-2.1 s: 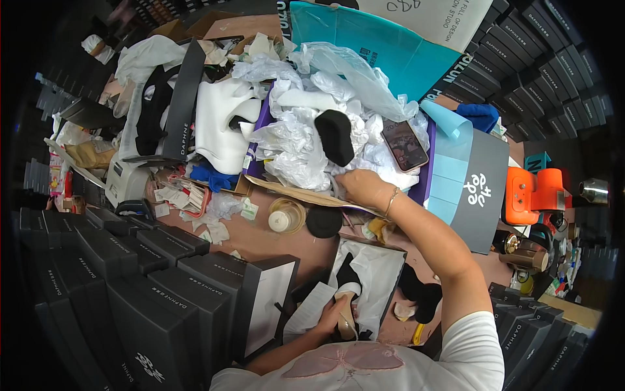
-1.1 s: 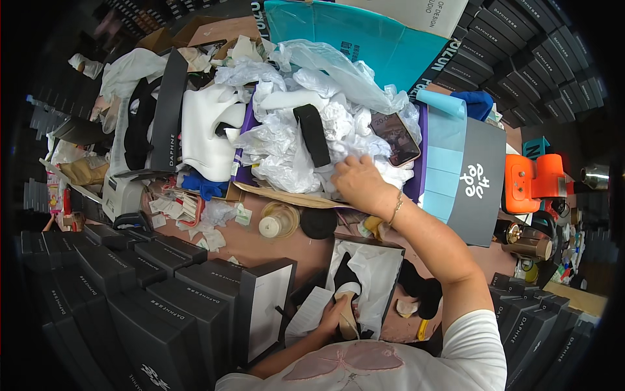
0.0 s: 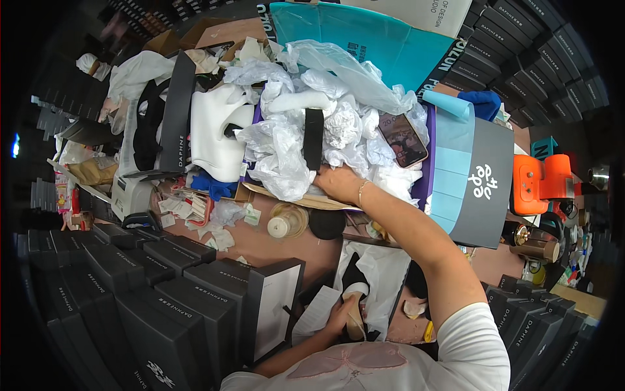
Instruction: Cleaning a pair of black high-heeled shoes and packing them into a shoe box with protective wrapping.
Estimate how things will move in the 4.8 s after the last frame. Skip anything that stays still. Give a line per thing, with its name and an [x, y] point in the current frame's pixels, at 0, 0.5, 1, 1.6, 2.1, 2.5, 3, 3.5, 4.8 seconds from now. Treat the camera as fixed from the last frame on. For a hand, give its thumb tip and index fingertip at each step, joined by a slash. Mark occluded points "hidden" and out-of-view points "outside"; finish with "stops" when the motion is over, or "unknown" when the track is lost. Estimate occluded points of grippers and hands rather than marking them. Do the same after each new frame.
black high-heeled shoe: [354, 297] [356, 297] [361, 307] [364, 320] [370, 327] [410, 321] [402, 309] stops
crumpled white paper wad: hidden [324, 185] [360, 294] [366, 305] [376, 312] [418, 302] [405, 300] stops
white foam wrapping sheet: [318, 313] [318, 313] [318, 313] [318, 313] [318, 313] [321, 323] [343, 330] [328, 346] [328, 346]
left hand: [353, 296]/[357, 298] [353, 292]/[359, 296] [343, 294]/[362, 295] [353, 308]/[361, 300] [360, 319]/[365, 316] [345, 331]/[316, 318] [315, 305]/[312, 291] [303, 285]/[296, 281] [309, 293]/[305, 293]
right hand: [327, 188]/[318, 180] [339, 186]/[330, 172] [365, 310]/[358, 300] [370, 317]/[372, 305] [375, 316]/[386, 303] [419, 306]/[435, 282] [352, 304]/[348, 292] [397, 195]/[398, 187] [382, 180]/[371, 167]

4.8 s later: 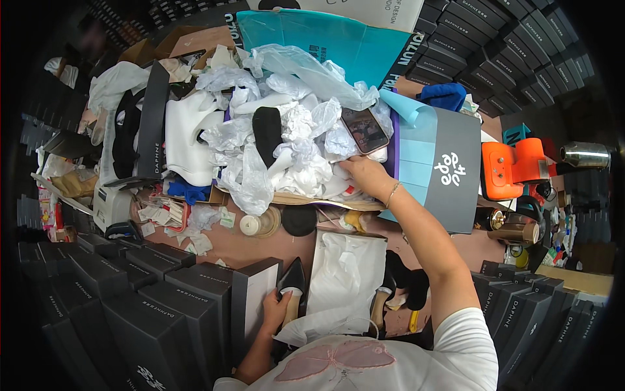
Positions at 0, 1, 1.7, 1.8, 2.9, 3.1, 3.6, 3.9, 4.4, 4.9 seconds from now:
black high-heeled shoe: [290, 297] [258, 334] [329, 342] [333, 347] [339, 323] [337, 321] [336, 333] [335, 329] [337, 330] [335, 322]
crumpled white paper wad: [343, 170] [336, 271] [318, 315] [320, 319] [336, 311] stops
left hand: [289, 292]/[286, 292] [253, 325]/[248, 310] [311, 327]/[331, 320] [314, 334]/[337, 330] [345, 352]/[344, 334] [336, 351]/[336, 341] [321, 317]/[334, 306] [313, 314]/[325, 304] [321, 349]/[324, 343] [315, 348]/[316, 343]
right hand: [352, 176]/[341, 163] [338, 289]/[337, 271] [325, 345]/[329, 340] [328, 339]/[333, 332] [360, 340]/[357, 331] [392, 326]/[391, 322] [346, 345]/[338, 340] [356, 330]/[346, 328] [350, 358]/[344, 350] [329, 354]/[328, 345]

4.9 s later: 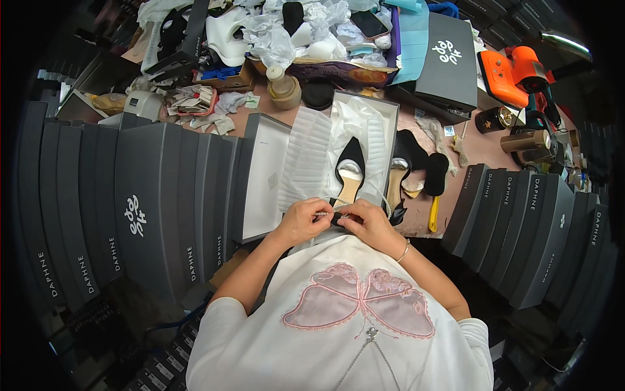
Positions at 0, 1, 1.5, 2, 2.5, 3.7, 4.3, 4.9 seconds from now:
left hand: [327, 217]/[329, 212] [331, 217]/[336, 210] [334, 217]/[336, 211] [338, 216]/[340, 211] [342, 215]/[346, 209] [348, 225]/[347, 219] [335, 204]/[331, 216] [358, 186]/[357, 193]
right hand: [342, 223]/[342, 212] [343, 222]/[344, 212] [347, 223]/[352, 214] [349, 223]/[356, 216] [351, 224]/[355, 218] [370, 226]/[373, 225] [388, 220]/[390, 219] [382, 201]/[383, 205]

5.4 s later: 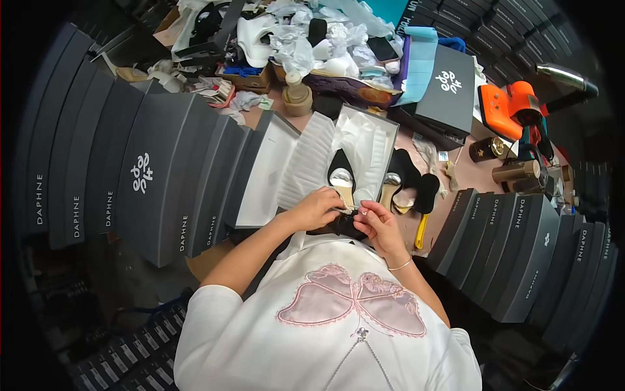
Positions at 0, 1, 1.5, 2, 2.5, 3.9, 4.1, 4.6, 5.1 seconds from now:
black high-heeled shoe: [342, 190] [344, 182] [345, 177] [346, 181] [344, 181] [343, 178] [341, 178] [340, 175] [342, 180]
left hand: [337, 214]/[342, 207] [341, 218]/[343, 209] [343, 201]/[348, 196] [347, 203]/[353, 198] [345, 199]/[350, 195] [347, 194]/[353, 191] [346, 192]/[351, 188] [344, 185]/[349, 175] [337, 185]/[344, 176]
right hand: [368, 211]/[362, 202] [372, 235]/[370, 236] [373, 193]/[360, 192] [356, 233]/[359, 228] [360, 220]/[363, 219] [353, 209]/[349, 209] [355, 208]/[355, 203] [356, 203]/[356, 198] [349, 210]/[345, 210]

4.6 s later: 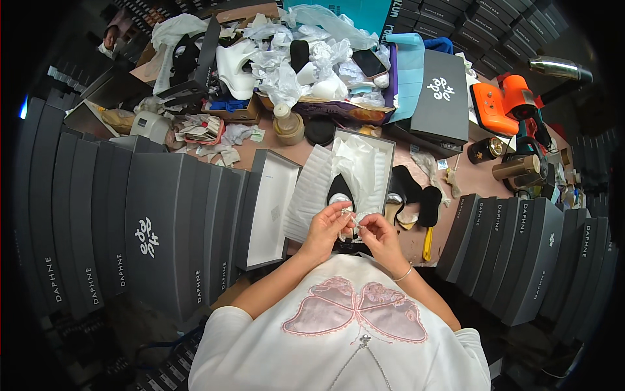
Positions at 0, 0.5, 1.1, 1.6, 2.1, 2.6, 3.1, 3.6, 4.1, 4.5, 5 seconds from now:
black high-heeled shoe: [393, 205] [393, 205] [393, 205] [393, 205] [393, 205] [393, 205] [393, 205] [393, 205] [393, 205] [417, 203] [363, 195]
crumpled white paper wad: [394, 198] [394, 198] [394, 198] [394, 198] [394, 198] [394, 198] [394, 198] [394, 198] [394, 198] [428, 182] [368, 182]
left hand: [347, 216]/[350, 203] [339, 216]/[345, 206] [352, 221]/[358, 217] [350, 217]/[354, 218] [349, 222]/[353, 226] [342, 227]/[352, 211] [345, 227]/[356, 216] [342, 229]/[354, 217] [347, 214]/[351, 201] [382, 251]/[392, 218] [357, 235]/[359, 221]
right hand: [361, 230]/[360, 225] [354, 235]/[351, 234] [359, 222]/[358, 218] [356, 222]/[356, 218] [354, 231]/[359, 226] [357, 229]/[362, 225] [354, 233]/[355, 228] [351, 235]/[352, 229] [382, 261]/[392, 233] [409, 261]/[415, 227] [362, 242]/[363, 215]

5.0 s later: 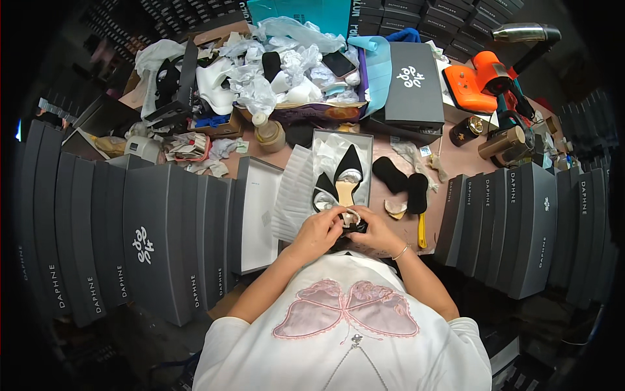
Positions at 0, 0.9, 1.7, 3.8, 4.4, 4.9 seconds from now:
left hand: [344, 228]/[344, 215] [339, 219]/[337, 218] [333, 177]/[343, 174] [345, 229]/[346, 226] [343, 231]/[344, 228] [341, 232]/[346, 226]
right hand: [351, 236]/[349, 209] [383, 171]/[377, 174] [341, 207]/[342, 212] [355, 231]/[356, 226] stops

